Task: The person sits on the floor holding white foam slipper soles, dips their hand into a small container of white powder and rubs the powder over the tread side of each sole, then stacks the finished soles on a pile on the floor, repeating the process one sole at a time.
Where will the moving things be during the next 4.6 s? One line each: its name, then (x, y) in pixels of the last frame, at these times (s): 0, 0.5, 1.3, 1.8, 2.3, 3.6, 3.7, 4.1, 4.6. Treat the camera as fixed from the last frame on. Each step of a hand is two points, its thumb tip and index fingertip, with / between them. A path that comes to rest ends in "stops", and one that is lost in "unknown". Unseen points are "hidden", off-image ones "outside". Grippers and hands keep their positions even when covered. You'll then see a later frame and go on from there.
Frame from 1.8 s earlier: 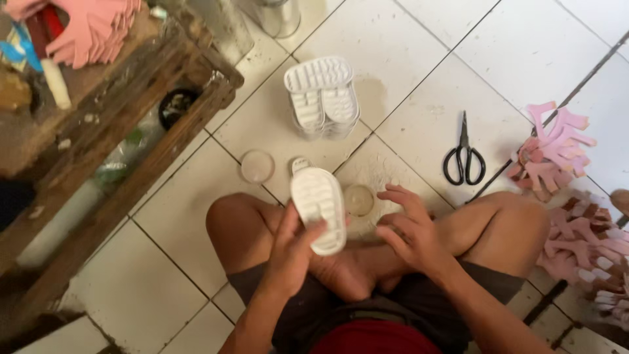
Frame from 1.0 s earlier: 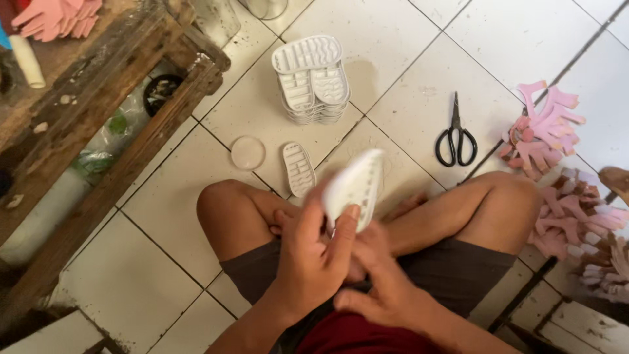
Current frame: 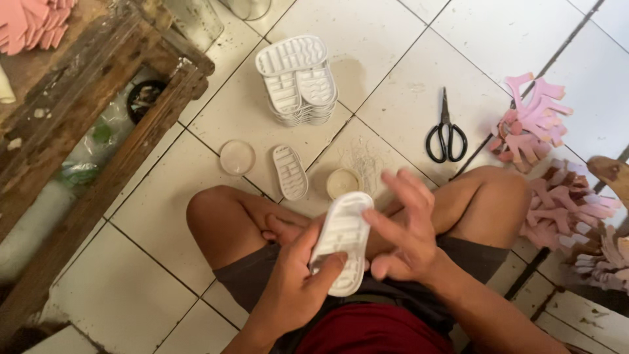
white foam slipper sole: (342, 243) (174, 168) outside (43, 56) (154, 63) (127, 71) (111, 65) (150, 44) outside
left hand: (341, 256)/(344, 215) (245, 207)/(243, 168) (117, 146)/(96, 110) (165, 119)/(211, 100) (213, 113)/(240, 95) (187, 126)/(217, 107) (175, 123)/(211, 104) (172, 90)/(193, 81) (197, 16)/(187, 17)
right hand: (377, 275)/(369, 213) (276, 259)/(278, 201) (150, 226)/(164, 172) (221, 223)/(225, 160) (245, 217)/(240, 154) (194, 156)/(201, 105) (192, 164)/(198, 116) (272, 84)/(275, 75) (254, 9)/(266, 2)

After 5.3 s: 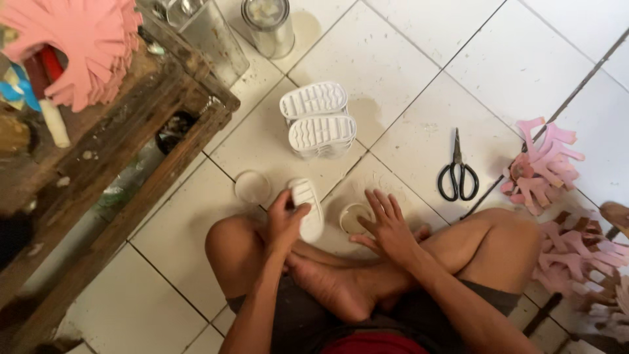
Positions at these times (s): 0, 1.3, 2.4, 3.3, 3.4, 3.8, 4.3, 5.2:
white foam slipper sole: (307, 208) (353, 223) (341, 269) (374, 223) (357, 210) (341, 201) (335, 210) (373, 232)
left hand: (311, 199)/(303, 182) (359, 233)/(347, 199) (339, 278)/(345, 229) (363, 233)/(364, 177) (355, 226)/(355, 170) (349, 219)/(328, 164) (341, 226)/(319, 178) (342, 217)/(365, 180)
right hand: (346, 237)/(353, 210) (361, 293)/(365, 229) (385, 302)/(373, 234) (378, 291)/(382, 224) (374, 300)/(373, 236) (365, 320)/(363, 253) (367, 313)/(370, 244) (356, 278)/(376, 205)

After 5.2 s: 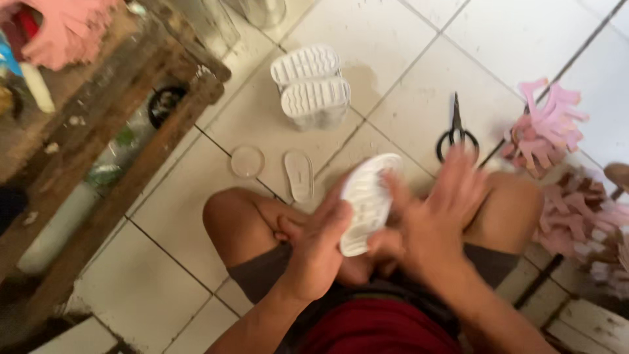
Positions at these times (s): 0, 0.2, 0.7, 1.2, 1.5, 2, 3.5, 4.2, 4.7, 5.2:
white foam slipper sole: (368, 204) (351, 193) (337, 195) (355, 217) (354, 218) (314, 182) (298, 93) stops
white foam slipper sole: (299, 176) (299, 176) (299, 176) (299, 176) (299, 176) hidden (300, 195) (352, 232) (363, 201) (336, 195)
left hand: (336, 192)/(361, 155) (329, 196)/(355, 158) (306, 211)/(320, 159) (326, 235)/(339, 191) (324, 224)/(341, 193) (287, 184)/(314, 158) (295, 194)/(305, 172) (350, 243)/(353, 206) (361, 217)/(353, 184) (327, 207)/(315, 171)
right hand: (354, 255)/(374, 182) (341, 268)/(356, 192) (355, 286)/(358, 216) (367, 262)/(369, 184) (346, 267)/(340, 197) (338, 255)/(348, 201) (340, 206)/(345, 176) (392, 287)/(373, 211) (394, 305)/(382, 239) (360, 231)/(352, 207)

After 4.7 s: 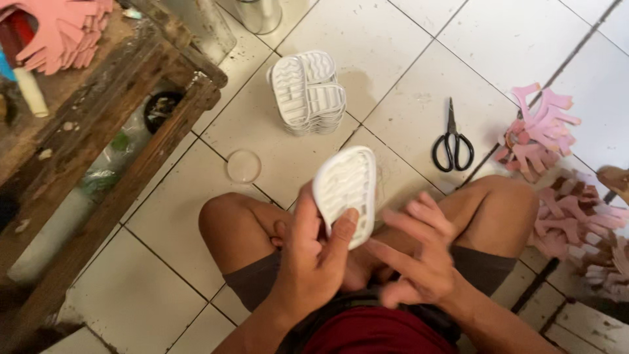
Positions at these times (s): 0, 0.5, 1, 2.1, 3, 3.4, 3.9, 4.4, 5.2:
white foam slipper sole: (346, 196) (322, 193) (309, 217) (342, 200) (342, 218) (353, 222) (349, 225) (353, 233) (352, 177)
left hand: (351, 217)/(344, 184) (318, 208)/(307, 172) (306, 231)/(309, 206) (355, 234)/(334, 192) (309, 216)/(347, 185) (330, 217)/(348, 185) (333, 227)/(350, 188) (336, 254)/(339, 205) (335, 204)/(331, 162)
right hand: (385, 306)/(373, 239) (353, 232)/(345, 208) (357, 220)/(370, 208) (369, 315)/(367, 242) (351, 314)/(347, 245) (349, 289)/(353, 219) (343, 276)/(353, 206) (368, 292)/(373, 216) (348, 221)/(385, 165)

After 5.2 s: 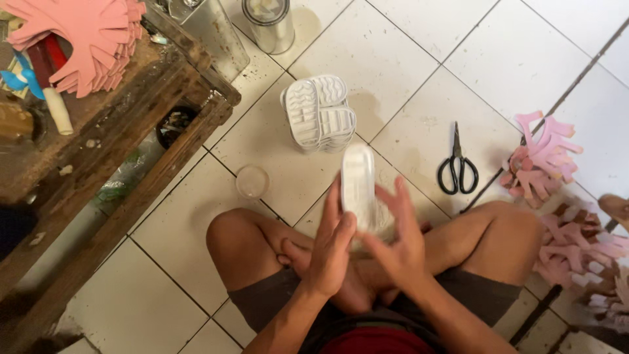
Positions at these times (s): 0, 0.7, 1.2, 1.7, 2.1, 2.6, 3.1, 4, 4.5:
white foam slipper sole: (359, 189) (343, 98) stops
small stack of white soles: hidden hidden outside outside outside (259, 239) (318, 207) (329, 208) (329, 208)
white foam slipper sole: hidden hidden hidden hidden hidden hidden hidden (368, 272) (380, 254)
left hand: (347, 215)/(343, 174) (238, 240)/(246, 251) (167, 333)/(193, 349) outside outside (251, 221)/(260, 200) (336, 191)/(310, 163) (374, 280)/(370, 241) (386, 266)/(375, 229)
right hand: (356, 232)/(394, 179) (335, 162)/(367, 118) (267, 270)/(258, 228) (326, 226)/(331, 196) (353, 227)/(366, 188) (356, 243)/(371, 182) (346, 232)/(353, 189) (416, 312)/(404, 245) (413, 317)/(400, 246)

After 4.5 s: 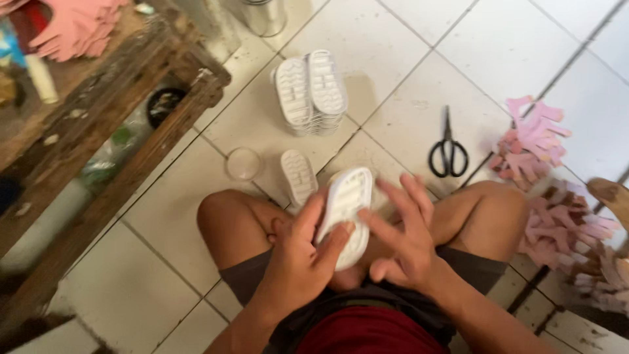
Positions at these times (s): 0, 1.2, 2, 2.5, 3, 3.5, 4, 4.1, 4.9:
white foam slipper sole: (345, 216) (289, 216) (342, 214) (344, 195) (316, 186) (350, 204) (342, 209) (347, 212) (325, 224)
left hand: (350, 227)/(342, 193) (285, 219)/(286, 190) (343, 235)/(339, 191) (344, 213)/(335, 172) (329, 206)/(306, 167) (304, 203)/(336, 170) (319, 205)/(339, 175) (322, 202)/(341, 175) (294, 222)/(317, 198)
right hand: (374, 277)/(367, 212) (340, 210)/(350, 193) (375, 284)/(363, 215) (361, 273)/(361, 213) (340, 300)/(336, 232) (335, 279)/(342, 206) (335, 257)/(346, 188) (329, 262)/(342, 195) (316, 298)/(316, 232)

